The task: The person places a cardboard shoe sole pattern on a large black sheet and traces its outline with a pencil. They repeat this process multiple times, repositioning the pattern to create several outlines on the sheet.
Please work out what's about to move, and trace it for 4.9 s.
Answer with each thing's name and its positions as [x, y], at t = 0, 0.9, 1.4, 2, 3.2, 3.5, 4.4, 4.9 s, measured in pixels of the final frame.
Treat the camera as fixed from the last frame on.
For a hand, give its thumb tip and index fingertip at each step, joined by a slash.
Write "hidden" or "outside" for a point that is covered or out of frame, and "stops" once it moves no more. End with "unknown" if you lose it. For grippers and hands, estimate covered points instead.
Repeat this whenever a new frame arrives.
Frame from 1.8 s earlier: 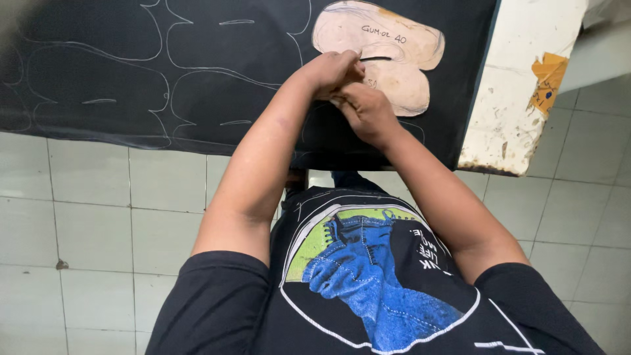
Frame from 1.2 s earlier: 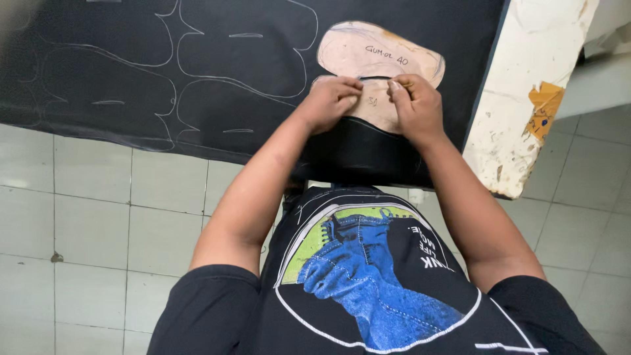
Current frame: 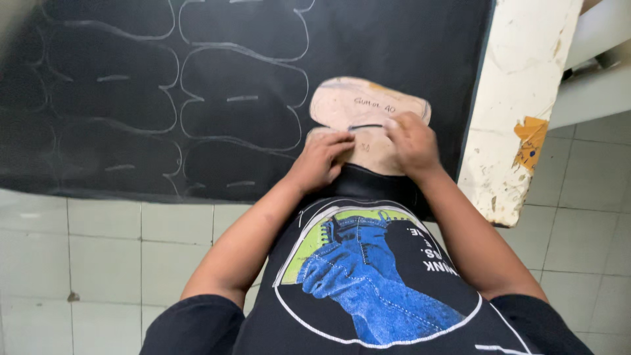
tan cardboard shoe pattern: [370, 126] [385, 30] [388, 37] [388, 35] [388, 36] [390, 37] [390, 37] [387, 32]
thin gold marking pencil: hidden [450, 55] [452, 69] [454, 69] [446, 68] hidden hidden [334, 16]
left hand: [340, 161]/[354, 143] [322, 69]/[315, 42] [322, 69]/[315, 51] [325, 67]/[322, 54] [376, 80]/[379, 66] [405, 99]/[401, 69] [410, 110]/[415, 93] [403, 105]/[411, 85]
right hand: [393, 124]/[391, 128] [430, 59]/[440, 53] [430, 79]/[443, 66] [431, 80]/[443, 63] [431, 77]/[442, 64] [421, 40]/[423, 40] [323, 56]/[327, 54] [328, 18]/[331, 18]

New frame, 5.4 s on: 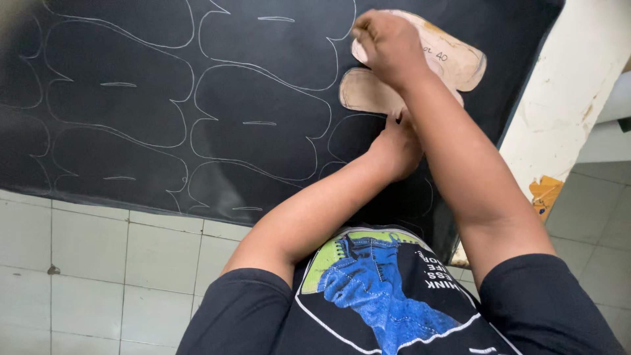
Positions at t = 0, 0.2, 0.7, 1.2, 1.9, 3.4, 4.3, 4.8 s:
tan cardboard shoe pattern: [413, 76] [411, 74] [409, 72] [410, 69] [412, 69] [415, 63] [331, 88] [321, 89]
thin gold marking pencil: [361, 28] [403, 35] [502, 52] [476, 87] [413, 111] hidden [482, 176] [458, 201]
left hand: [415, 150]/[421, 128] [413, 144]/[416, 116] [410, 155]/[411, 120] [410, 148]/[415, 116] [419, 78]/[417, 98] [404, 109]/[410, 104] [296, 130]/[292, 123] [289, 130]/[286, 126]
right hand: [359, 31]/[359, 30] [384, 2]/outside [503, 53]/[496, 51] [471, 85]/[468, 84] [409, 116]/[408, 111] [446, 56]/[436, 66] [487, 167]/[467, 171] [447, 198]/[442, 193]

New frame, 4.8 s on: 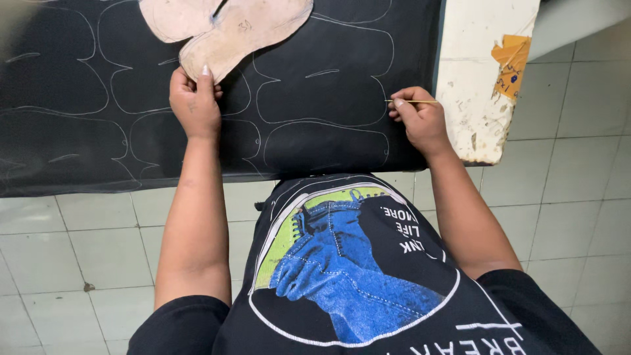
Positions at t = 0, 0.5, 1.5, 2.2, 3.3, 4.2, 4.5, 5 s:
tan cardboard shoe pattern: [223, 12] [223, 7] [227, 6] [228, 3] [231, 1] [229, 4] [161, 48] [84, 75]
thin gold marking pencil: [412, 101] [410, 100] [413, 65] [424, 29] outside [386, 14] [350, 68] [283, 101]
left hand: [204, 67]/[202, 66] [204, 67]/[202, 66] [202, 66]/[201, 63] [203, 67]/[203, 62] [207, 65]/[206, 62] [206, 71]/[208, 62] [164, 111]/[165, 103] [75, 132]/[82, 134]
right hand: [399, 100]/[394, 97] [397, 99]/[392, 97] [405, 61]/[397, 56] [415, 23]/[408, 20] outside [376, 11]/[369, 17] [336, 74]/[333, 72] [268, 101]/[269, 97]

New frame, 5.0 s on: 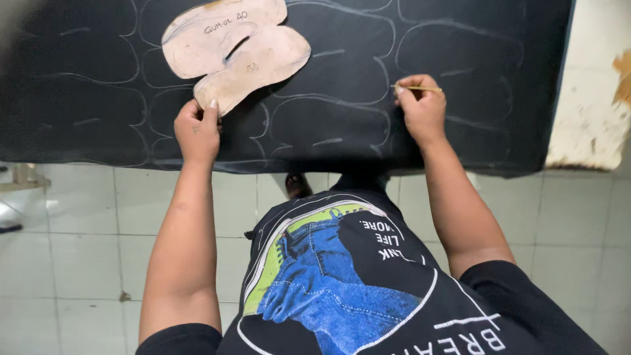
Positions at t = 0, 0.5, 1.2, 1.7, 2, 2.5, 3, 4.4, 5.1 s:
tan cardboard shoe pattern: [237, 49] [232, 55] [225, 53] [225, 55] [225, 55] [225, 53] [225, 53] [191, 59] [126, 69]
thin gold marking pencil: [417, 88] [414, 86] [420, 74] [415, 40] [415, 38] outside outside [314, 49] [293, 76]
left hand: [213, 102]/[215, 107] [200, 101]/[203, 104] [182, 96]/[189, 102] [182, 95]/[189, 102] [181, 95]/[188, 101] [181, 92]/[188, 100] [180, 91]/[188, 100] [150, 108]/[158, 109] [78, 110]/[85, 109]
right hand: [400, 88]/[401, 84] [396, 82]/[402, 80] [404, 70]/[406, 68] [400, 40]/[403, 38] [400, 36]/[402, 35] outside outside [297, 51]/[302, 49] [278, 74]/[283, 74]

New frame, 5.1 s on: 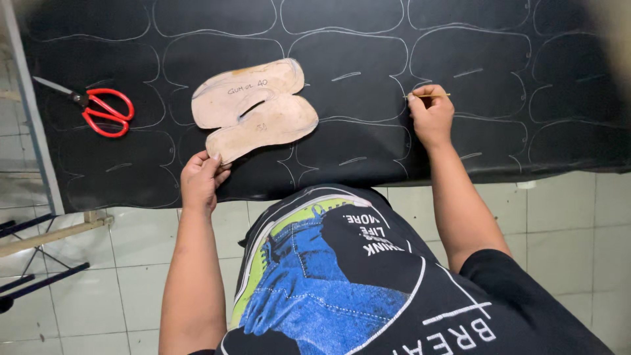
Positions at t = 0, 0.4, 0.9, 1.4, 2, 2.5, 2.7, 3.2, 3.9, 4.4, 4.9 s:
tan cardboard shoe pattern: [253, 108] [253, 98] [253, 98] [253, 98] [253, 99] [253, 100] [252, 99] [253, 97] [253, 95] [248, 93] [247, 94]
thin gold marking pencil: [428, 96] [424, 99] [429, 59] [429, 54] [423, 9] outside outside outside outside outside outside
left hand: [216, 154]/[217, 152] [212, 137]/[214, 139] [204, 130]/[209, 134] [204, 131]/[209, 135] [204, 132]/[209, 135] [203, 133]/[207, 135] [202, 131]/[207, 134] [201, 129]/[208, 133] [200, 128]/[206, 133] stops
right hand: [411, 95]/[415, 94] [409, 98]/[411, 97] [412, 57]/[417, 55] [412, 54]/[415, 51] [406, 6]/[411, 4] outside outside outside outside outside [274, 5]/[275, 3]

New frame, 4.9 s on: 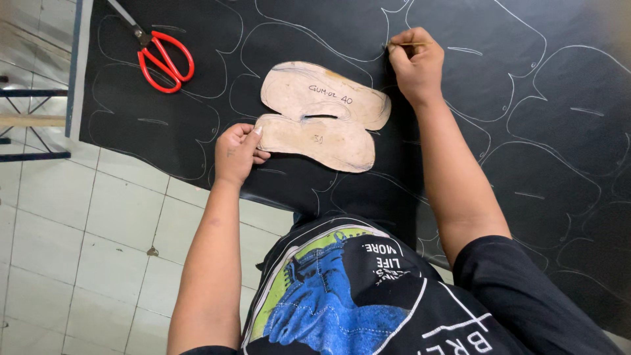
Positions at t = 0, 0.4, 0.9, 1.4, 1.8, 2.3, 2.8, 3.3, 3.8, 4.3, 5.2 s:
tan cardboard shoe pattern: [321, 116] [321, 116] [267, 120] [206, 109] [208, 110] [210, 113] [212, 110] [211, 140] [205, 137] stops
thin gold marking pencil: [409, 44] [418, 48] [396, 111] [389, 118] [388, 119] [383, 146] [366, 162] [341, 145] [248, 97] [244, 97] [259, 58]
left hand: [259, 128]/[261, 132] [258, 128]/[261, 132] [204, 140]/[210, 141] [146, 134]/[150, 132] [147, 130]/[150, 128] [145, 133]/[148, 134] [145, 119]/[148, 123] [142, 130]/[144, 134] [141, 126]/[141, 132] [140, 124]/[143, 130] [141, 124]/[146, 127]
right hand: [394, 44]/[395, 43] [399, 48]/[401, 44] [380, 107]/[383, 105] [376, 103]/[381, 104] [375, 108]/[379, 109] [370, 135]/[374, 135] [356, 151]/[359, 152] [328, 134]/[331, 135] [236, 95]/[237, 92] [236, 96]/[233, 90] [246, 55]/[247, 53]

